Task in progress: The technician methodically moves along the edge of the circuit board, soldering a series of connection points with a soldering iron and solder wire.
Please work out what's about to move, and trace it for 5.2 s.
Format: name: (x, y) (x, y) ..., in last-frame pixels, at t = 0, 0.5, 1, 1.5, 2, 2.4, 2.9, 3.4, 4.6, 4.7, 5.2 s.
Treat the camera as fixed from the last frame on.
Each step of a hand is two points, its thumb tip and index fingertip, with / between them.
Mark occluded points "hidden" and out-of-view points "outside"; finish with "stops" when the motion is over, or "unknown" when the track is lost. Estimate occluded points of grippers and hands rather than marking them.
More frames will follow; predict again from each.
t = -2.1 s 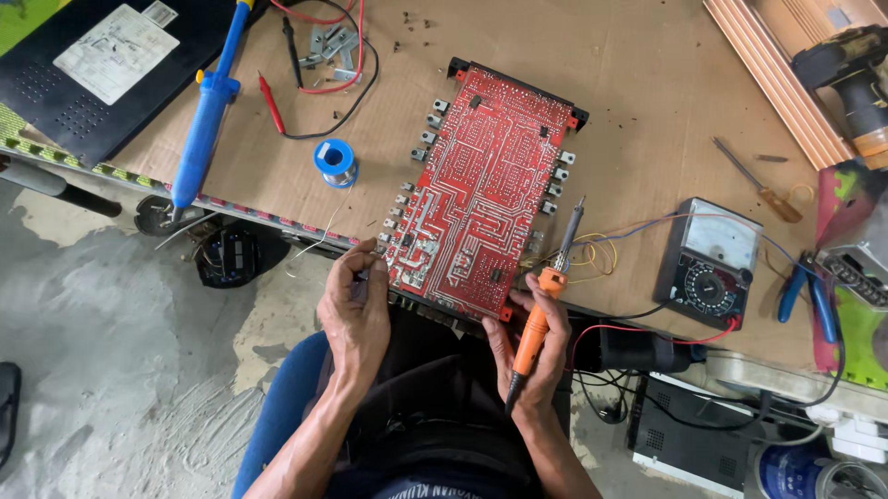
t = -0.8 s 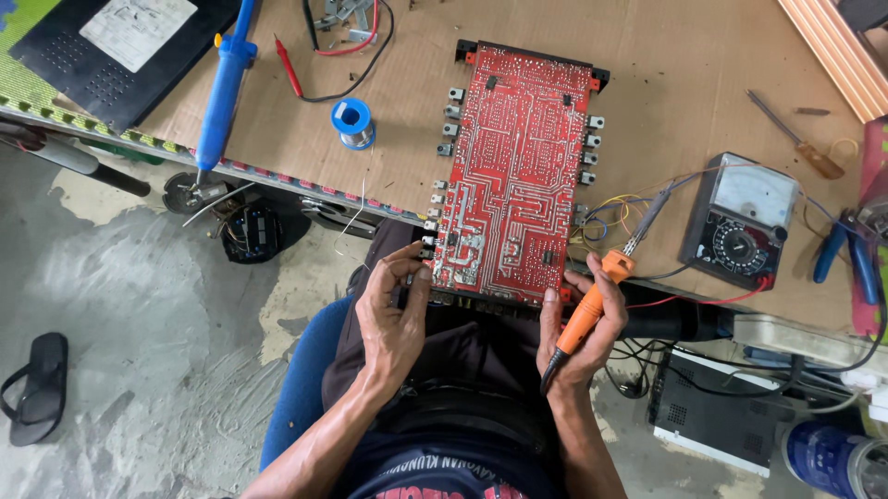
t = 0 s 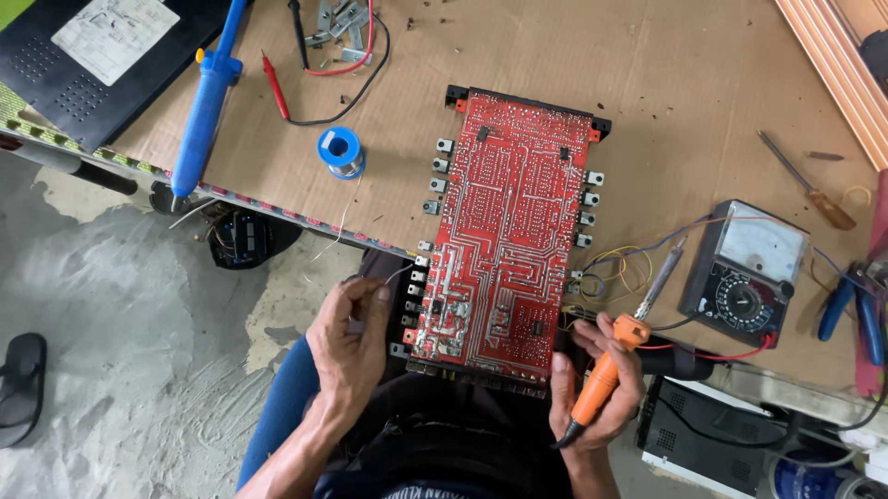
orange soldering iron: (626, 340) (587, 226) (602, 255) (624, 271) (635, 270) (610, 253) (561, 246) (561, 246) (567, 253) (551, 262) (529, 240)
short piece of solder wire: (398, 270) (501, 235) (490, 232) (489, 229) (490, 227) (488, 231) (486, 233) (485, 230) hidden hidden hidden
left hand: (380, 293)/(382, 289) (494, 235)/(488, 232) (481, 236)/(474, 235) (478, 235)/(474, 236) (479, 234)/(473, 235) (478, 235)/(473, 235) (478, 239)/(474, 239) (477, 233)/(470, 234) (465, 257)/(461, 254) (472, 286)/(472, 277) (458, 279)/(453, 268)
right hand: (561, 359)/(615, 345) (550, 245)/(576, 223) (606, 278)/(617, 250) (663, 297)/(635, 266) (677, 294)/(655, 264) (623, 287)/(622, 253) (534, 276)/(546, 249) (539, 271)/(549, 246) (548, 278)/(549, 254) (532, 300)/(533, 281) (509, 275)/(513, 254)

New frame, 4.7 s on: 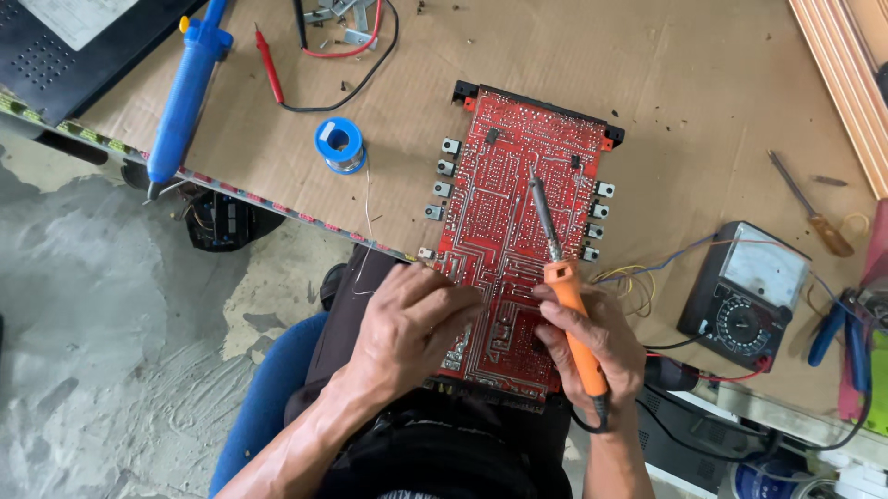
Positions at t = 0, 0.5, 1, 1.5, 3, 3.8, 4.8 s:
red circuit board: (509, 247) (506, 250) (509, 246) (519, 242) (530, 237) (525, 245) (518, 246)
orange soldering iron: (566, 288) (543, 262) (544, 311) (585, 297) (691, 218) (683, 227) (673, 225)
short piece of solder wire: hidden hidden (511, 327) hidden (490, 203) (484, 210) (481, 218)
left hand: (479, 307)/(480, 297) (464, 297)/(459, 286) (501, 330)/(494, 320) (496, 301)/(497, 291) (465, 212)/(466, 209) (459, 217)/(460, 215) (461, 221)/(454, 220)
right hand: (543, 326)/(546, 308) (518, 296)/(526, 276) (522, 339)/(526, 328) (565, 312)/(565, 312) (609, 247)/(679, 229) (609, 250)/(665, 234) (605, 249)/(654, 233)

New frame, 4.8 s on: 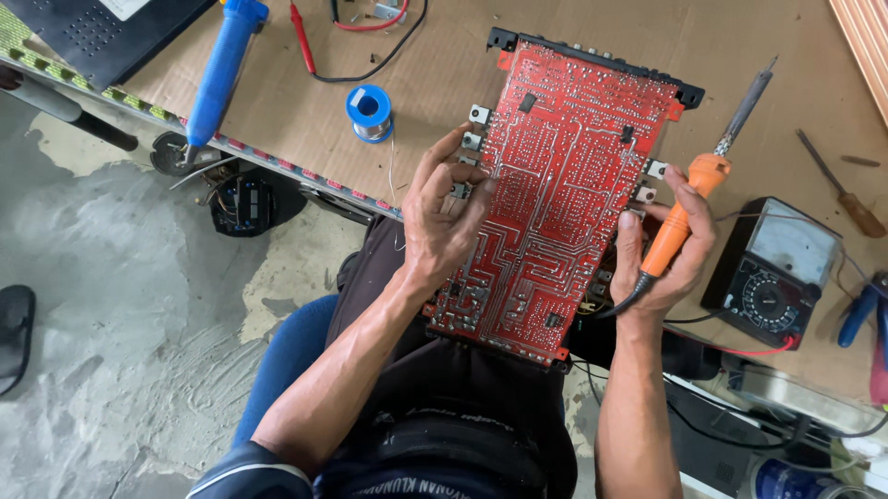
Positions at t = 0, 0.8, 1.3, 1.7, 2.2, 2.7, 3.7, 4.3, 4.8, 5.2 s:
red circuit board: (544, 205) (536, 197) (536, 192) stops
orange soldering iron: (702, 182) (565, 296) (552, 295) stops
short piece of solder wire: (508, 176) (486, 177) stops
left hand: (488, 179)/(481, 178) (471, 195)/(461, 197) stops
right hand: (631, 210)/(682, 191) (556, 317)/(581, 300) (549, 313)/(570, 298) (549, 311)/(571, 296) (550, 309)/(566, 297) (547, 307)/(564, 295) (550, 312)/(569, 297) (550, 310)/(568, 296) (546, 312)/(564, 298) (545, 312)/(561, 299)

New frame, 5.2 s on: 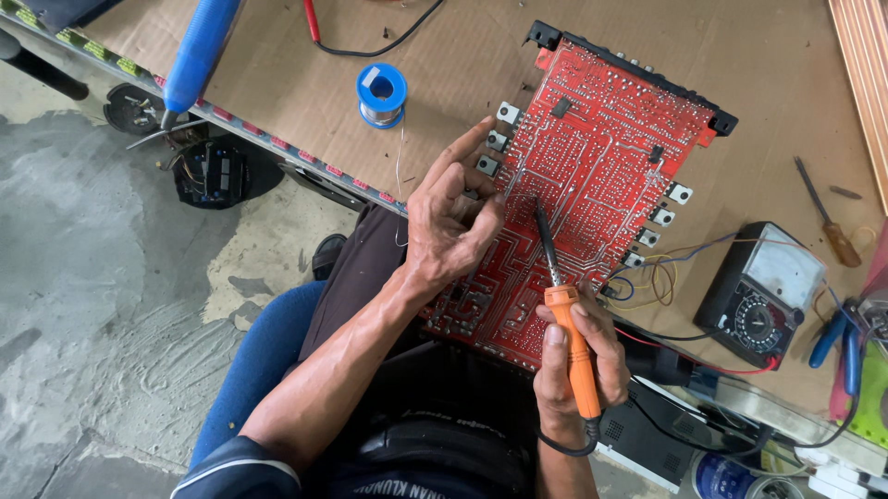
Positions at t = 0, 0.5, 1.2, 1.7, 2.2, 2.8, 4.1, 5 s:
right hand: (560, 329)/(579, 317) (566, 334)/(586, 319) (563, 332)/(581, 319) (563, 333)/(578, 320) (579, 340)/(594, 326) (573, 340)/(587, 326) stops

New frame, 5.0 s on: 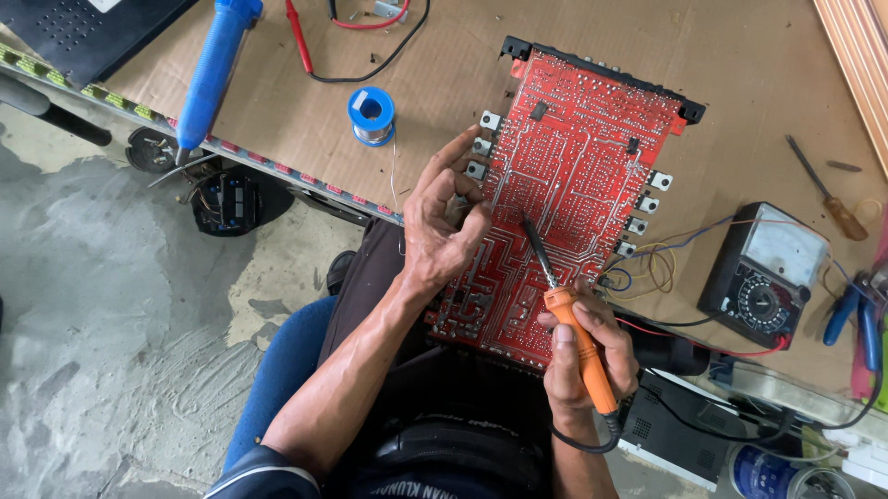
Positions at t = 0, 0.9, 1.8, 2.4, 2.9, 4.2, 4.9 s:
red circuit board: (549, 208) (550, 208) (540, 237) (541, 231) (541, 230) (540, 228) (537, 217)
orange soldering iron: (565, 309) (563, 309) (610, 316) (581, 299) (579, 297) (584, 297) (564, 315)
short piece of solder wire: (498, 193) (504, 203) (503, 212) (503, 217) (503, 215) (500, 216) (494, 226)
left hand: (479, 207)/(477, 208) (483, 207)/(481, 208) (468, 243)/(464, 241) (489, 219)/(484, 219) (488, 219)/(483, 219) (481, 221)/(477, 219) (478, 231)/(474, 232)
right hand: (568, 331)/(578, 316) (567, 329)/(576, 314) (608, 334)/(626, 314) (583, 308)/(592, 295) (584, 306)/(592, 292) (586, 309)/(596, 293) (561, 330)/(574, 314)

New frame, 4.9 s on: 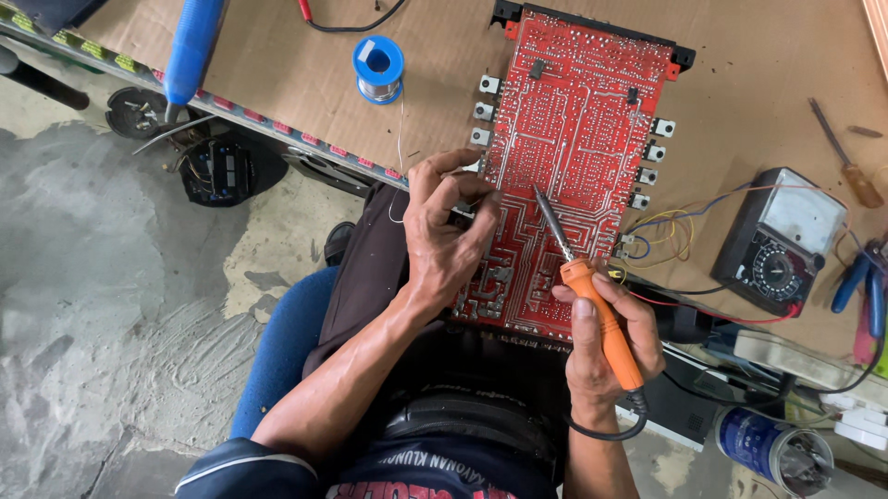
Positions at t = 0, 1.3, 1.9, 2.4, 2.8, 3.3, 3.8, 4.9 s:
orange soldering iron: (584, 284) (582, 282) (613, 278) (595, 281) (591, 279) (590, 277) (590, 277) (599, 291)
left hand: (497, 196)/(492, 197) (502, 194)/(494, 192) (486, 190)/(486, 193) (512, 187)/(508, 185) (510, 189)/(509, 187) (511, 186)/(507, 185) (510, 185)/(506, 185) (510, 198)/(506, 195)
right hand: (581, 299)/(594, 283) (583, 295)/(595, 278) (603, 296)/(630, 280) (594, 296)/(608, 282) (590, 292)/(603, 281) (589, 289)/(601, 278) (590, 290)/(603, 277) (599, 310)/(611, 295)

